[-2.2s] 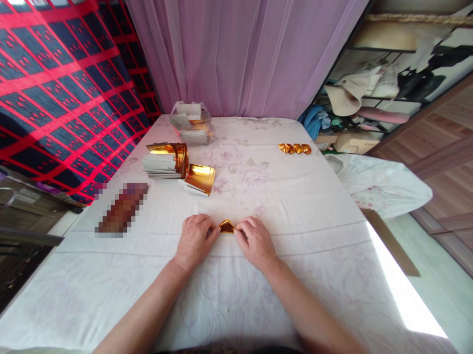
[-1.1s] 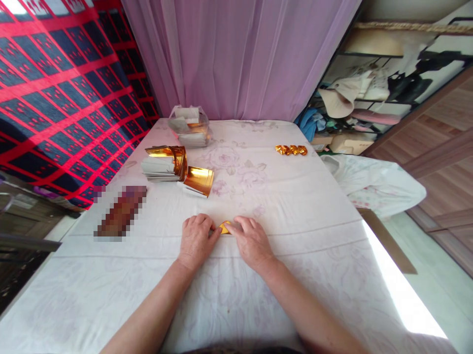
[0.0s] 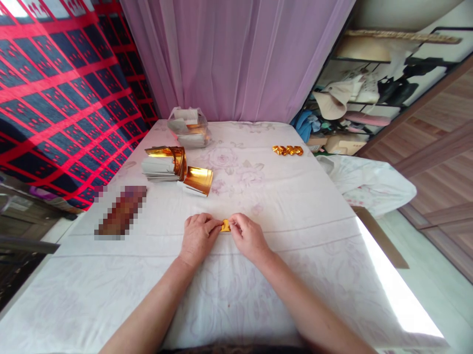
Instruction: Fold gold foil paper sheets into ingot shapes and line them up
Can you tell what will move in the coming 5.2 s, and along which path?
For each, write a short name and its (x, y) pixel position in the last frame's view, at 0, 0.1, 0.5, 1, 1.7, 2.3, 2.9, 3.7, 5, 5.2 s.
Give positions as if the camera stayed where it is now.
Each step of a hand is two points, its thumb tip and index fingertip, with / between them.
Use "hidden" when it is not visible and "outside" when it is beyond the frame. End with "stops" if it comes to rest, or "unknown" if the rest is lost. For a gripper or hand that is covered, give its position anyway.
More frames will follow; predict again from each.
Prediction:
left hand: (220, 226)/(223, 224) (219, 226)/(222, 224) (212, 228)/(211, 230) (211, 228)/(211, 231) (212, 229)/(221, 226) (212, 228)/(220, 226) (216, 229)/(228, 222) (215, 229)/(228, 222) (213, 230)/(221, 225) (213, 231)/(221, 225)
right hand: (234, 224)/(229, 223) (231, 224)/(226, 224) (223, 226)/(224, 224) (223, 221)/(226, 222) (228, 229)/(227, 226) (239, 230)/(237, 229) (238, 231)/(231, 224) (233, 239)/(226, 231) (239, 232)/(232, 231) (229, 229)/(223, 223)

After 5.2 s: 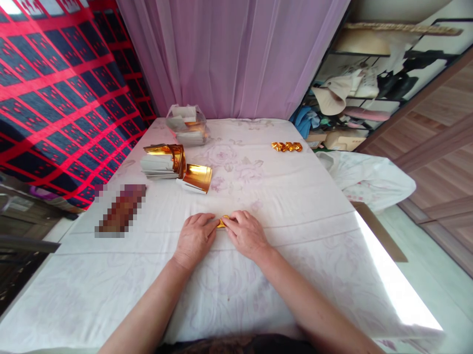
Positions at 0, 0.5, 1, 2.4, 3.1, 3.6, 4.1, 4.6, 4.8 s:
folded gold foil ingot: (222, 222) (224, 222) (226, 221) (231, 210) (230, 212) (231, 215) stops
left hand: (213, 228)/(221, 222) (215, 228)/(221, 222) (217, 226)/(220, 222) (221, 209)/(220, 215) (219, 211)/(219, 218) (220, 214)/(221, 221) stops
right hand: (228, 226)/(222, 220) (229, 223)/(227, 216) (237, 225)/(234, 224) (241, 210)/(239, 212) (239, 212)/(238, 219) (240, 212)/(240, 220) (240, 214)/(240, 224) (242, 212)/(242, 222) (241, 213)/(243, 223)

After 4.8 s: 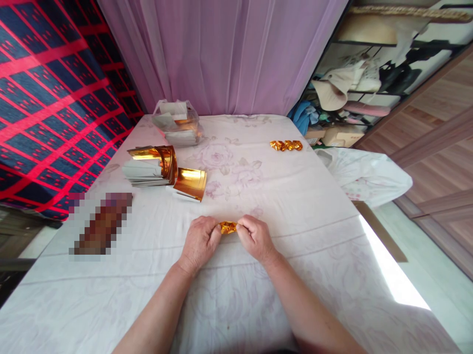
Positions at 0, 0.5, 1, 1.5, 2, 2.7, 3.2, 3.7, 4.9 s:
left hand: (218, 225)/(218, 237) (218, 228)/(219, 235) (219, 228)/(218, 240) (220, 228)/(217, 240) (221, 228)/(220, 236) (220, 224)/(218, 228) (220, 224)/(221, 221) (218, 224)/(221, 221) (221, 229)/(217, 243)
right hand: (240, 224)/(243, 235) (240, 225)/(241, 236) (240, 225)/(241, 237) (239, 225)/(240, 237) (239, 224)/(238, 232) (238, 223)/(233, 227) (237, 223)/(231, 220) (235, 223)/(229, 223) (237, 226)/(242, 237)

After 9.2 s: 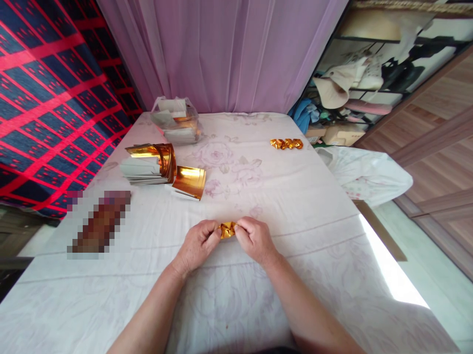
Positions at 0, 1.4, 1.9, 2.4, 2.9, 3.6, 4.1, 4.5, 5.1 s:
folded gold foil ingot: (228, 230) (257, 166) (264, 150) (265, 143) stops
left hand: (220, 230)/(215, 242) (199, 210)/(200, 210) (179, 198)/(179, 196) (177, 200)/(176, 196) (179, 200)/(177, 197) (179, 200)/(177, 197) (179, 200)/(177, 197) stops
right hand: (238, 226)/(244, 238) (263, 173)/(263, 178) (268, 155)/(269, 158) (267, 148)/(269, 151) (264, 147)/(267, 149) (264, 147)/(267, 151) (266, 149)/(267, 151) (264, 151)/(265, 153) (245, 162)/(244, 165)

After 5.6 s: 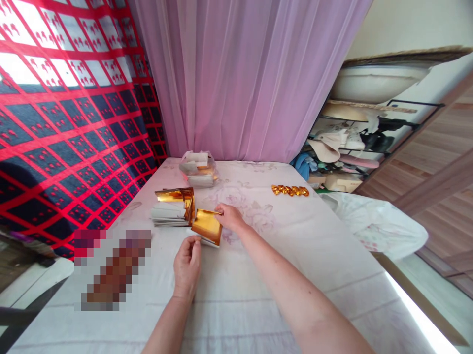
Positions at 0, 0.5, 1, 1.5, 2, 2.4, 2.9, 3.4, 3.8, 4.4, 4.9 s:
small stack of gold foil sheets: (207, 227) (218, 200) stops
single gold foil sheet: hidden (222, 195) (225, 197) (241, 227) (244, 241) (240, 242) (238, 242) (234, 258) (237, 268) (237, 272) (233, 275)
left hand: (198, 242)/(199, 241) (198, 242)/(200, 242) (198, 242)/(200, 241) (201, 242)/(202, 240) (224, 259)/(235, 250) (223, 259)/(228, 260) (214, 252)/(217, 249) (210, 248)/(203, 240) (213, 255)/(217, 254) (220, 260)/(229, 254) (224, 261)/(227, 251)
right hand: (215, 217)/(213, 212) (235, 195)/(232, 195) (237, 193)/(233, 197) (257, 215)/(252, 221) (257, 232)/(251, 238) (256, 235)/(252, 227) (256, 249)/(248, 242) (257, 252)/(249, 248) (260, 262)/(253, 262) (253, 270)/(248, 273) (238, 266)/(232, 253)

